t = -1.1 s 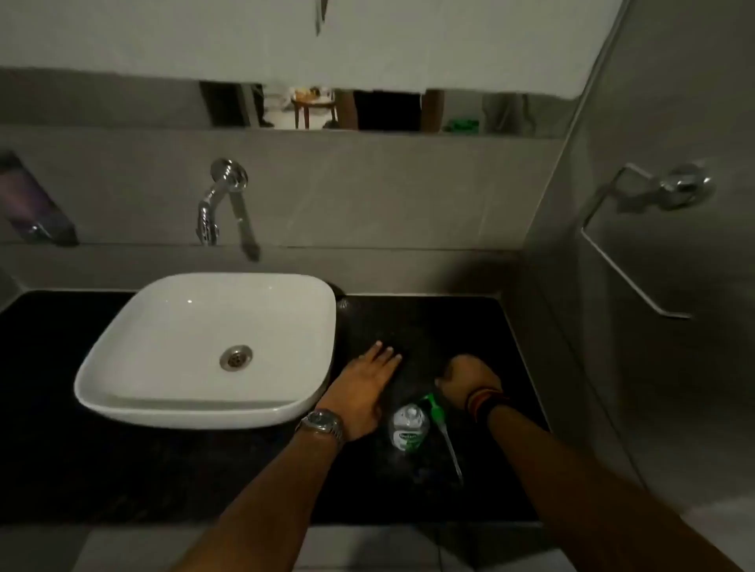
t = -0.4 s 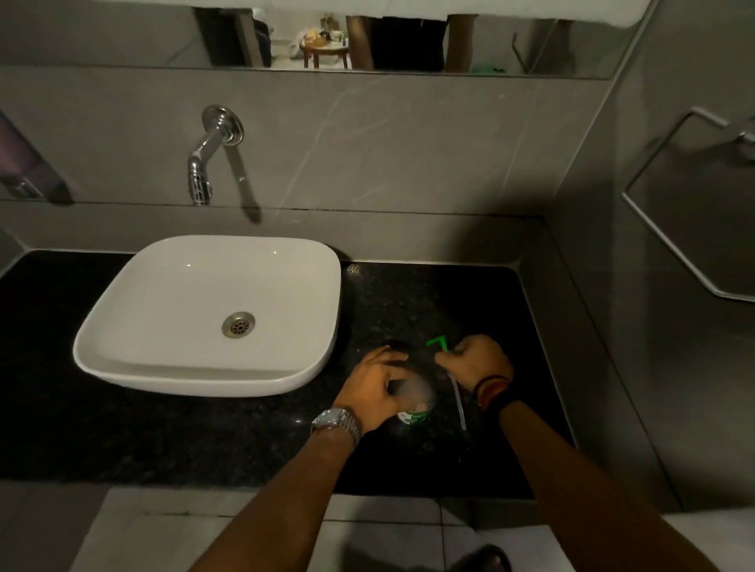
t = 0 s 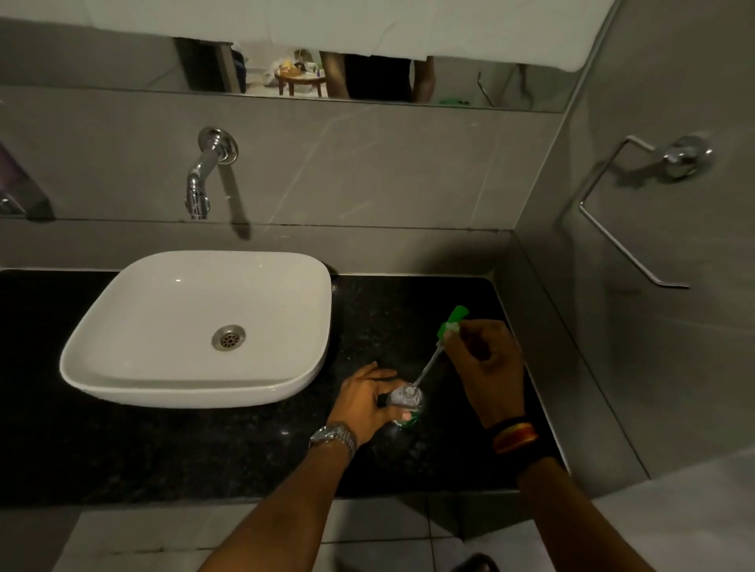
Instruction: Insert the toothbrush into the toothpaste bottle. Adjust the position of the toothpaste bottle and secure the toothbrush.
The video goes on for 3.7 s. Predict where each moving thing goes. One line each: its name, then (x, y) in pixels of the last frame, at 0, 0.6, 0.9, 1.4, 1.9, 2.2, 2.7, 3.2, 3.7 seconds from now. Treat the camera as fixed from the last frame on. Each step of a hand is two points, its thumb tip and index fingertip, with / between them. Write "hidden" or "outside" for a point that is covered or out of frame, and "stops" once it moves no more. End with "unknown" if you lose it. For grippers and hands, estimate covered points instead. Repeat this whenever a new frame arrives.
green pump dispenser top with tube: (441, 343) (411, 378) (414, 377) (417, 378) (413, 382) (411, 379) (414, 376) (412, 378) (412, 387)
left hand: (412, 416)/(408, 381) (419, 403)/(412, 382) (414, 400)/(411, 378) (416, 401)/(410, 376) (414, 402)/(408, 376) (411, 400)/(405, 382) (416, 398)/(410, 373) (423, 402)/(411, 375) (424, 403)/(413, 374)
right hand: (447, 332)/(454, 334) (412, 394)/(416, 377) (401, 394)/(423, 384) (403, 398)/(413, 380) (399, 393)/(420, 380) (398, 392)/(419, 383) (405, 394)/(409, 383) (417, 383)/(411, 340) (412, 377)/(437, 401)

